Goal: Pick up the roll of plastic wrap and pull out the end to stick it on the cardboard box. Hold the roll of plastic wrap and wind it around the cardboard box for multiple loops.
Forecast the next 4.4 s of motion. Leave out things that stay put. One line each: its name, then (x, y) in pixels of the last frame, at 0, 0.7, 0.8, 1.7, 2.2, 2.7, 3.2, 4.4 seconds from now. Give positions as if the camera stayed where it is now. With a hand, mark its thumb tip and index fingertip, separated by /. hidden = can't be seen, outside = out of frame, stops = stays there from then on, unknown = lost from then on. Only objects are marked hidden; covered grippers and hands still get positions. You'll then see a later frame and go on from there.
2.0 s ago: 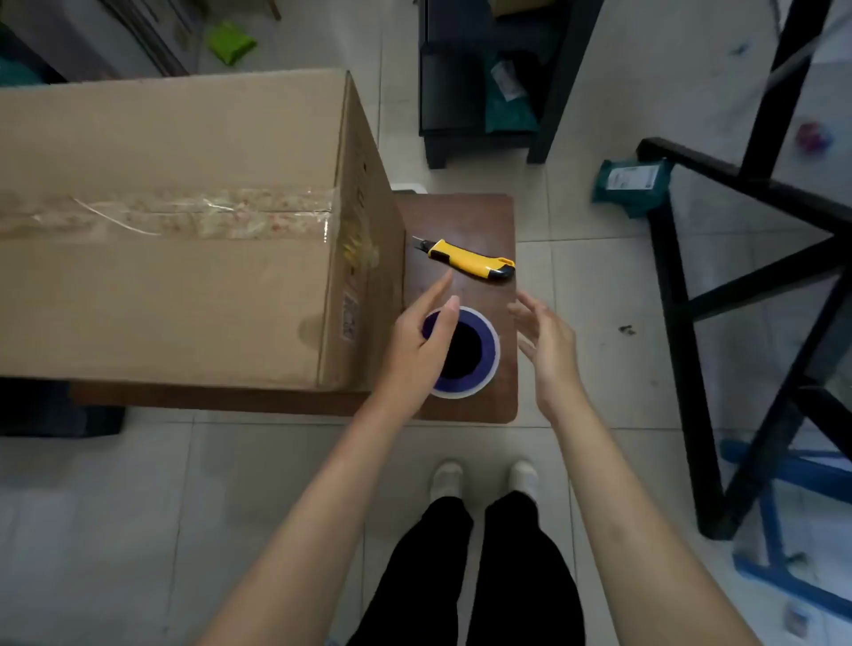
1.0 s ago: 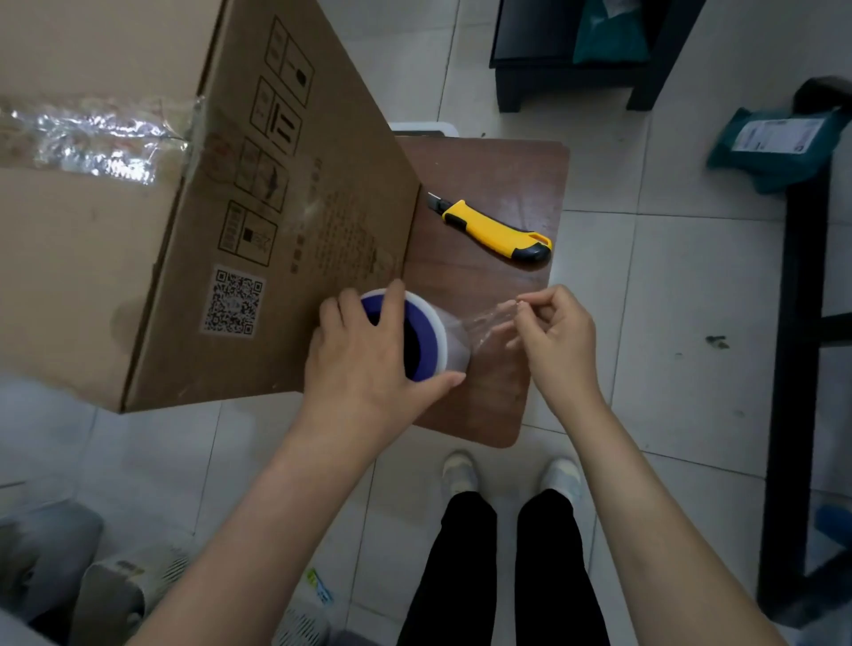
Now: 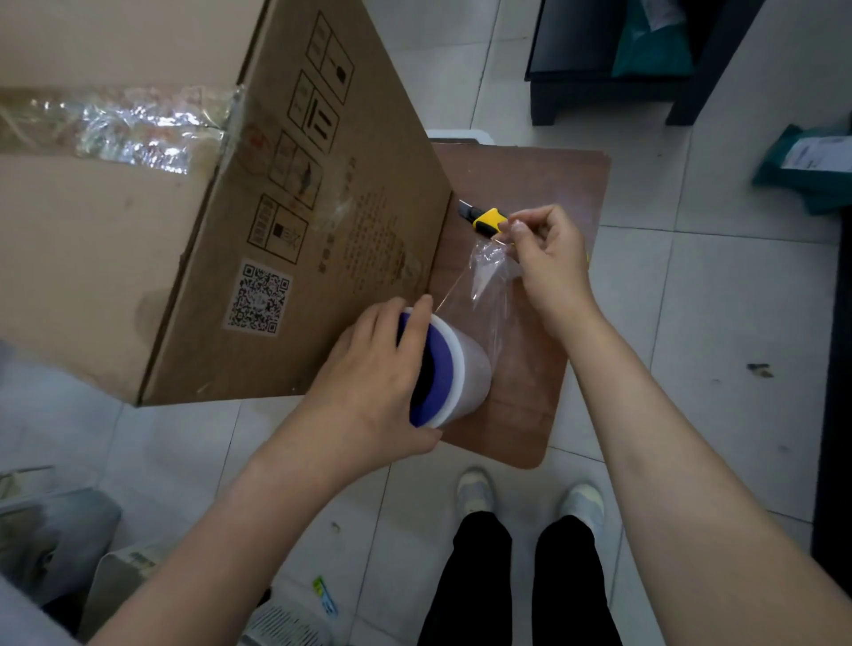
roll of clear plastic wrap with purple end cap: (446, 370) (432, 374) (434, 374) (429, 378) (432, 389) (429, 389) (416, 396) (390, 449)
left hand: (448, 427)/(432, 282) (478, 400)/(374, 338) (476, 398)/(372, 334) (464, 421)/(388, 312) (487, 410)/(367, 342) (481, 421)/(406, 314) (471, 435)/(433, 355) (409, 502)/(386, 435)
right hand: (518, 225)/(515, 223) (441, 246)/(448, 206) (429, 243)/(451, 211) (426, 281)/(406, 274) (431, 280)/(412, 264) (427, 275)/(413, 254) (530, 318)/(512, 305) (480, 465)/(459, 456)

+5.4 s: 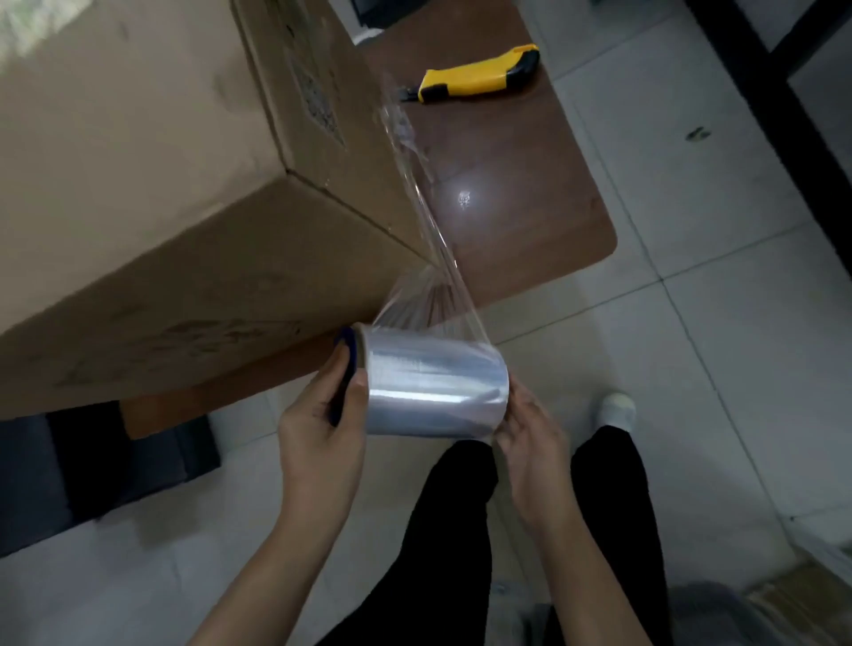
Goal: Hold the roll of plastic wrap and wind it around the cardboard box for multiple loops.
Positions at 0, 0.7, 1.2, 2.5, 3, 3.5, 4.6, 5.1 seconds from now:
roll of clear plastic wrap with purple end cap: (429, 384) (354, 435) (273, 454) (102, 501) (63, 497) (26, 414) outside outside
left hand: (357, 371)/(347, 340) (276, 388)/(292, 361) (197, 414)/(221, 380) (37, 491)/(95, 425) (9, 479)/(49, 426) outside/(15, 359) outside outside
right hand: (511, 395)/(497, 370) (431, 483)/(435, 442) (335, 512)/(353, 471) (118, 551)/(185, 534) (97, 532)/(134, 538) (43, 454)/(92, 453) outside/(2, 347) outside

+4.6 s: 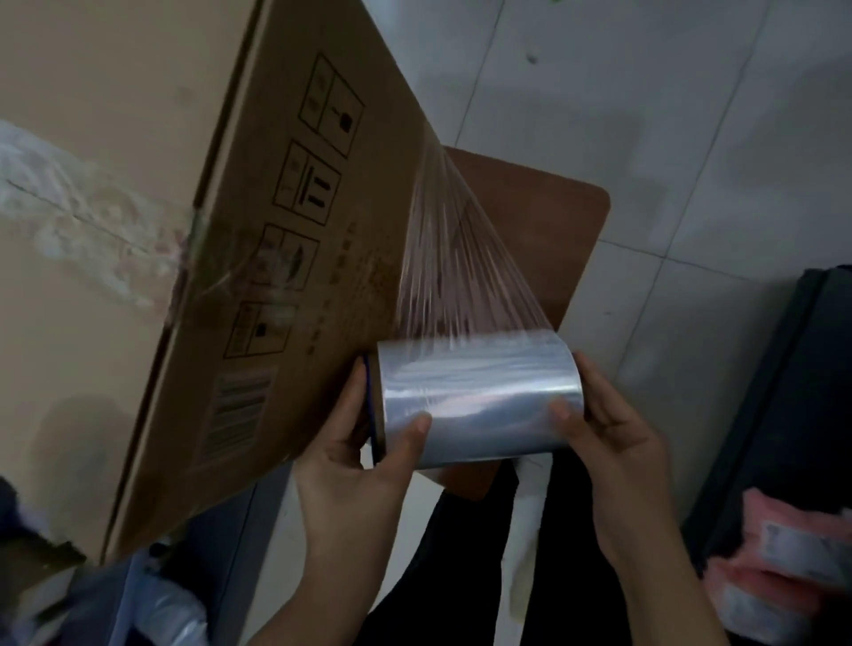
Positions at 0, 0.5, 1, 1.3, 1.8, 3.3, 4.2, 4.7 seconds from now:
roll of clear plastic wrap with purple end cap: (475, 400) (435, 500) (316, 551) (298, 524) (309, 504) (143, 435) (18, 357) outside
left hand: (429, 427)/(372, 354) (381, 516)/(348, 435) (267, 545)/(259, 477) (245, 507)/(234, 447) (255, 518)/(260, 423) (111, 412)/(144, 376) outside/(18, 310) outside/(8, 233)
right hand: (556, 409)/(567, 352) (503, 539)/(535, 471) (369, 588)/(412, 531) (351, 565)/(396, 515) (375, 537)/(414, 493) (162, 480)/(210, 468) (10, 406)/(84, 404) (21, 321)/(49, 325)

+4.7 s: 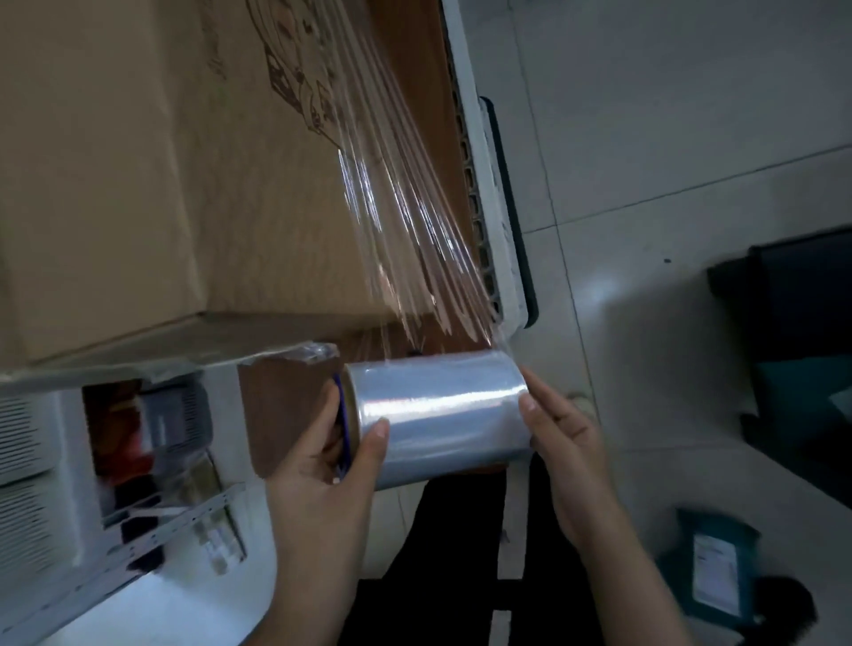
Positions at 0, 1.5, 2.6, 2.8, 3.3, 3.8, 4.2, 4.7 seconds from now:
roll of clear plastic wrap with purple end cap: (435, 417) (169, 472) (100, 366) (98, 340) (90, 315) (35, 261) outside outside
left hand: (386, 420)/(343, 374) (118, 443)/(130, 402) (72, 333)/(93, 300) (79, 308)/(103, 277) (63, 279)/(96, 265) (17, 225)/(39, 227) outside/(25, 151) outside
right hand: (522, 401)/(513, 367) (223, 507)/(262, 475) (129, 413)/(164, 398) (118, 385)/(133, 379) (91, 361)/(133, 361) (11, 302)/(96, 308) outside/(59, 250) outside/(57, 148)

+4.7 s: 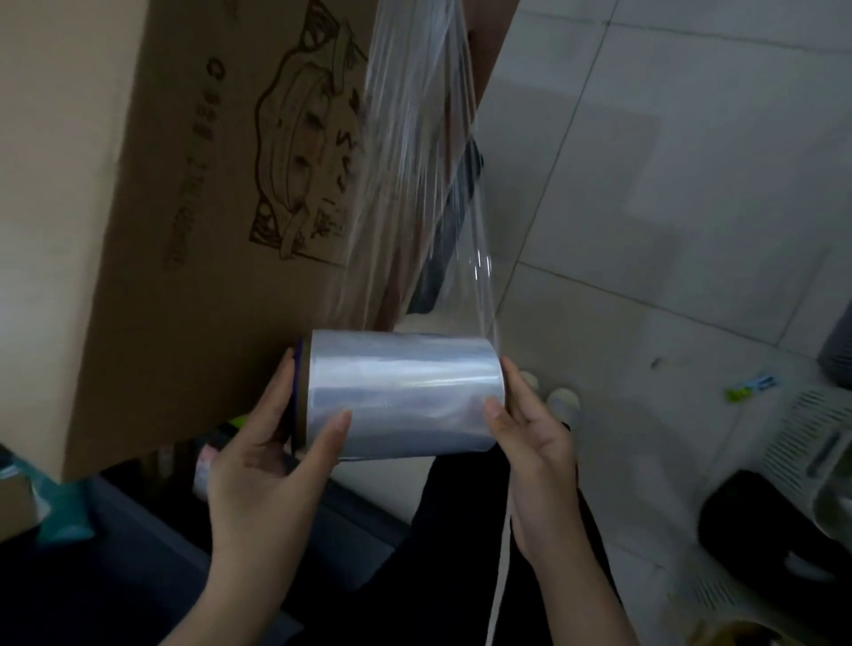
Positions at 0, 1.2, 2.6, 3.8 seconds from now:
roll of clear plastic wrap with purple end cap: (403, 396) (240, 522) (104, 457) outside
left hand: (359, 398)/(306, 342) (174, 512)/(166, 459) (54, 424)/(69, 389) outside
right hand: (477, 400)/(487, 354) (301, 542)/(346, 483) (139, 503)/(191, 480) outside/(27, 348)

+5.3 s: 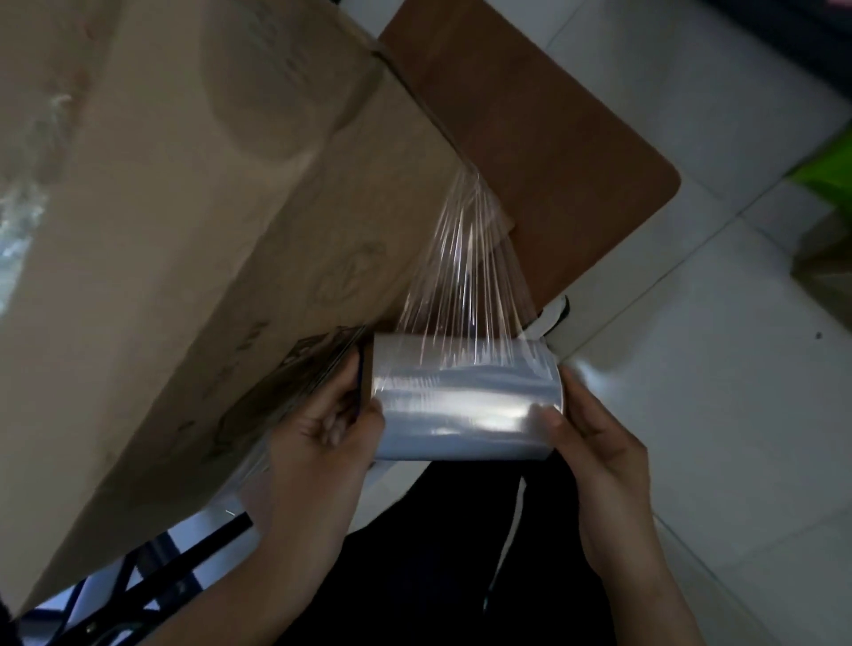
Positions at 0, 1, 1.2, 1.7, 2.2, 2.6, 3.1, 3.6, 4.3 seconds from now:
roll of clear plastic wrap with purple end cap: (465, 397) (314, 579) (284, 587) (218, 604) (142, 587) (84, 545) (61, 495) (30, 440) outside
left hand: (378, 400)/(370, 345) (250, 572)/(245, 512) (219, 584)/(213, 535) (158, 596)/(154, 563) (91, 566)/(87, 537) (41, 516)/(37, 500) (9, 486)/(36, 438) outside/(10, 394) outside
right hand: (539, 412)/(544, 359) (371, 624)/(407, 542) (343, 610)/(368, 566) (272, 629)/(302, 583) (188, 615)/(221, 581) (118, 574)/(152, 553) (74, 527)/(132, 514) (42, 474)/(92, 470) (1, 374)/(52, 382)

